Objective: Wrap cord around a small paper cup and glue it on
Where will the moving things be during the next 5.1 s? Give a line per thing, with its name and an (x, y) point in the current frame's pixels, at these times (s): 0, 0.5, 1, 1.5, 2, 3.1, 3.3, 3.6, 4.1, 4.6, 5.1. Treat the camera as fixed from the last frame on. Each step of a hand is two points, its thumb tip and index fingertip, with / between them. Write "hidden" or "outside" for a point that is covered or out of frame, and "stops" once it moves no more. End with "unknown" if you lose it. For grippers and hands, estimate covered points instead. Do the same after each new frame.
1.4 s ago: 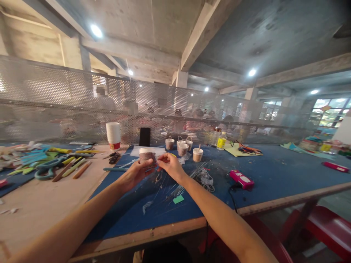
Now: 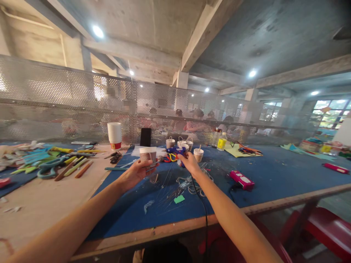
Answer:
blue hot glue gun: (178, 152) (173, 151) (170, 156) (169, 157) (169, 157) (170, 157) (170, 156) (170, 156) (170, 156) (171, 156) (173, 154)
right hand: (177, 155)/(180, 157) (171, 156)/(172, 161) (166, 163)/(167, 165) (165, 164)/(165, 160) (166, 164)/(166, 160) (167, 162)/(167, 160) (167, 162)/(168, 162) (167, 162)/(168, 161) (168, 161)/(168, 161) (168, 161)/(169, 159) (170, 159)/(171, 162)

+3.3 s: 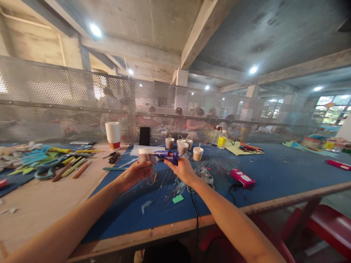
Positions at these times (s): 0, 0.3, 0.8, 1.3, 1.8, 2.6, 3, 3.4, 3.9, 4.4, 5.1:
small paper cup: (146, 156) (146, 156) (145, 156) (145, 156) (145, 156) (147, 156) (148, 157) (147, 157) (150, 159) (152, 160) (153, 161)
blue hot glue gun: (168, 156) (168, 156) (168, 155) (169, 155) (171, 153) (170, 165) (169, 168) stops
length of twine cord: (154, 176) (154, 176) (154, 176) (154, 176) (154, 175) (154, 175) (154, 176) (154, 174) (159, 174) stops
right hand: (165, 161)/(166, 161) (165, 161)/(166, 160) (166, 161)/(167, 160) (166, 160)/(168, 158) (168, 159)/(169, 161) (170, 167)/(176, 172) (172, 166)/(176, 167) (152, 165)/(156, 164) (160, 162)/(161, 160) (163, 156)/(164, 158) (164, 156)/(165, 159)

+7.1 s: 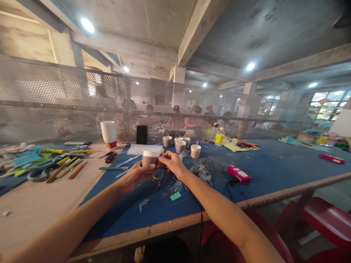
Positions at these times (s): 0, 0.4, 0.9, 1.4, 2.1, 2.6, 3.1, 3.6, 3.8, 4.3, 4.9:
small paper cup: (150, 159) (144, 156) (141, 156) (144, 155) stops
blue hot glue gun: (166, 167) (166, 167) (166, 167) (168, 165) (175, 143) (168, 153) stops
length of twine cord: (159, 172) (156, 171) (147, 162) (148, 163) (148, 162) (147, 162) (148, 161) (147, 160) stops
left hand: (156, 164)/(160, 160) (151, 159)/(156, 158) (150, 161)/(151, 160) (149, 162)/(152, 157) stops
right hand: (156, 158)/(161, 159) (152, 165)/(153, 162) (146, 179)/(139, 171) (169, 170)/(178, 172) (174, 151)/(175, 151) (166, 158)/(166, 160) (163, 161)/(162, 159) stops

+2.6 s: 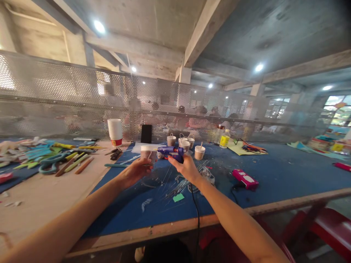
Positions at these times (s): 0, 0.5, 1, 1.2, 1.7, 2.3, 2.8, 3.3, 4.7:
blue hot glue gun: (172, 153) (171, 155) (171, 155) (171, 155) (171, 155) (171, 154) (172, 154) (172, 154) (179, 147)
right hand: (170, 158)/(170, 160) (167, 161)/(166, 159) (167, 162)/(167, 157) (167, 162)/(167, 157) (167, 162)/(168, 158) (168, 161)/(168, 158) (169, 160)/(170, 158) (170, 159)/(171, 156) (176, 152)/(179, 157)

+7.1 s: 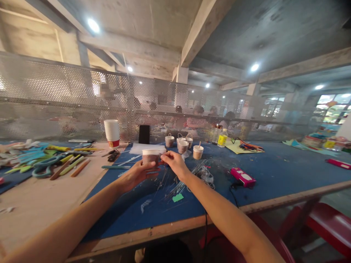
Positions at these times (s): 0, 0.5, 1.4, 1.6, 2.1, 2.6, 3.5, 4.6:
blue hot glue gun: (166, 165) (166, 165) (166, 165) (166, 165) (166, 165) hidden hidden (174, 165)
length of twine cord: (163, 171) (164, 172) (164, 171) (164, 171) (163, 171) (163, 172) (163, 169) (152, 179)
left hand: (156, 163)/(161, 158) (156, 165)/(161, 159) (156, 166)/(162, 160) (156, 167)/(161, 161) (157, 165)/(161, 158) (160, 167)/(162, 160) (153, 160)/(156, 157) (152, 162)/(154, 159)
right hand: (161, 156)/(162, 158) (162, 155)/(164, 158) (161, 156)/(164, 159) (160, 157)/(164, 159) (160, 157)/(165, 159) (159, 158)/(163, 161) (160, 157)/(163, 157) (175, 170)/(184, 172)

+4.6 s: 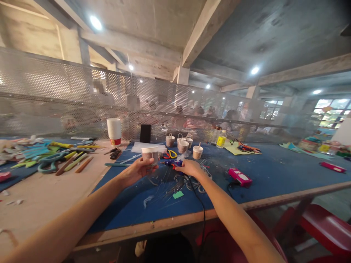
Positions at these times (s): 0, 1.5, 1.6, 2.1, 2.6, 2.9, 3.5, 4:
blue hot glue gun: (174, 164) (166, 153) (166, 154) (165, 161) stops
right hand: (175, 168)/(184, 171) (161, 159)/(163, 161) (161, 160)/(163, 161) (163, 166)/(164, 166) stops

